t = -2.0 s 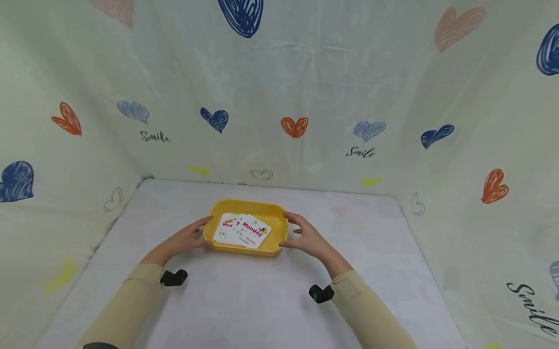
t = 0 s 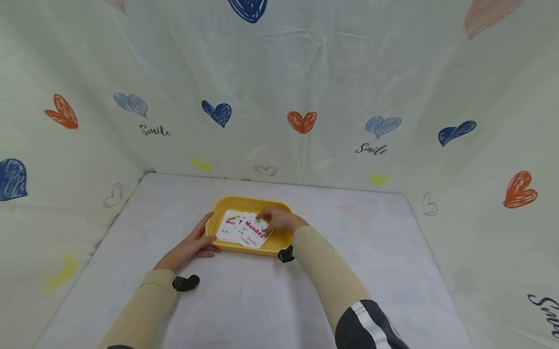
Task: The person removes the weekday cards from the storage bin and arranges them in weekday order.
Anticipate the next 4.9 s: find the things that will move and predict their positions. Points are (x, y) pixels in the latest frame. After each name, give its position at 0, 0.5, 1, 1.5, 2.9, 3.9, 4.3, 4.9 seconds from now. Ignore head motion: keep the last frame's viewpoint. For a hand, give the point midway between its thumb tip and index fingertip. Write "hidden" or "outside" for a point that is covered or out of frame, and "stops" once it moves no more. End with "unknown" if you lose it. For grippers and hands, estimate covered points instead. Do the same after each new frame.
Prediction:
Monday card: (253, 233) (251, 230) (251, 230) (255, 230) (289, 218) (315, 234) (314, 229) (312, 224)
right hand: (256, 229) (255, 227) (256, 225) (261, 223) (299, 211) (316, 225) (316, 223) (313, 219)

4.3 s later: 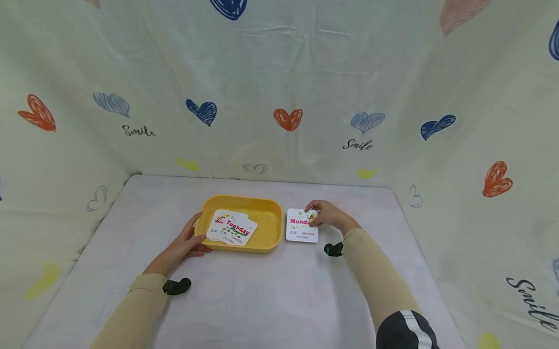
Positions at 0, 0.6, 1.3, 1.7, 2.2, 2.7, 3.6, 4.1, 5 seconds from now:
right hand: (305, 220) (303, 216) (301, 217) (301, 214) (288, 204) (266, 215) (247, 227) (245, 231) (242, 226)

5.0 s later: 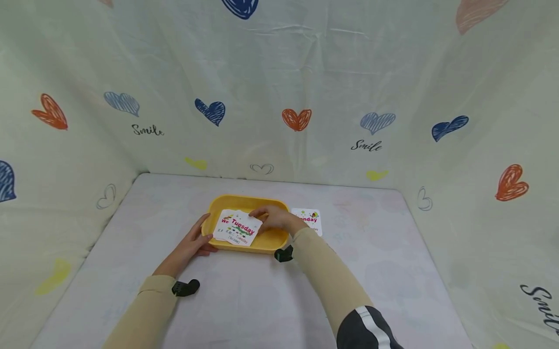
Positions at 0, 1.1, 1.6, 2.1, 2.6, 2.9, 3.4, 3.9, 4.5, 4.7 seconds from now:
Tuesday card: (243, 229) (249, 223) (270, 220) (293, 222) (312, 227) (320, 229) (332, 231) (337, 229) (341, 224) (340, 224)
right hand: (249, 226) (259, 215) (280, 211) (303, 211) (320, 216) (328, 221) (335, 224) (339, 223) stops

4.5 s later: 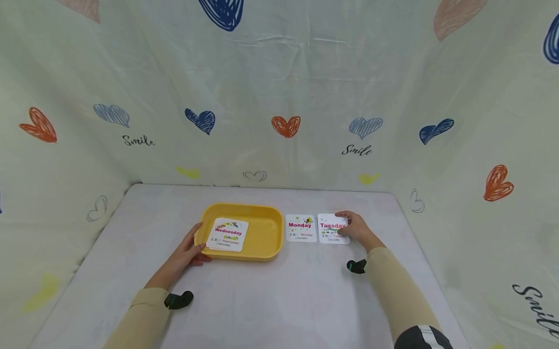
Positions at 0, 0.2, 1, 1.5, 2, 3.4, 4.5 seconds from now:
right hand: (336, 225) (336, 225) (336, 226) (326, 219) (290, 217) (240, 228) (234, 235)

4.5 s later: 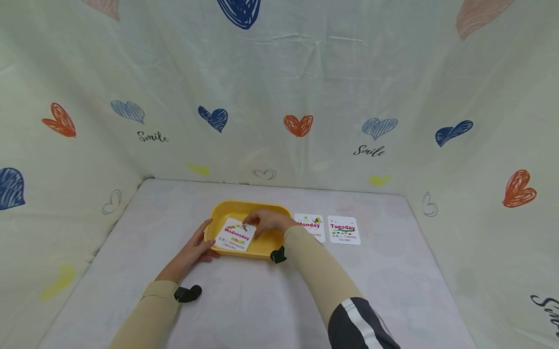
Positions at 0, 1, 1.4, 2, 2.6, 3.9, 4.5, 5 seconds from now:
Wednesday card: (236, 236) (238, 233) (243, 233) (258, 233) (271, 229) (325, 230) (345, 229) (359, 231)
right hand: (243, 233) (246, 228) (250, 226) (261, 222) (276, 217) (331, 224) (352, 224) (368, 225)

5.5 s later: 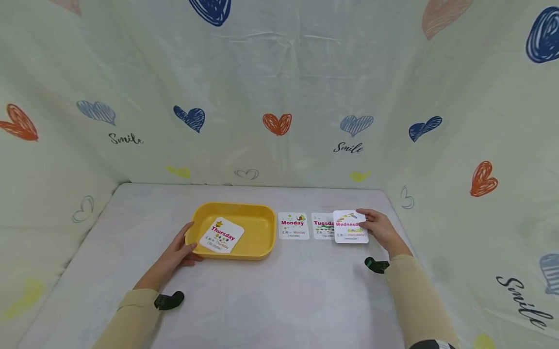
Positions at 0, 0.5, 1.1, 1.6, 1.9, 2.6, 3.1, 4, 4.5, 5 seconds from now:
right hand: (358, 219) (363, 220) (364, 222) (365, 224) (365, 224) (364, 224) (357, 219) (305, 215) (274, 217) (252, 222)

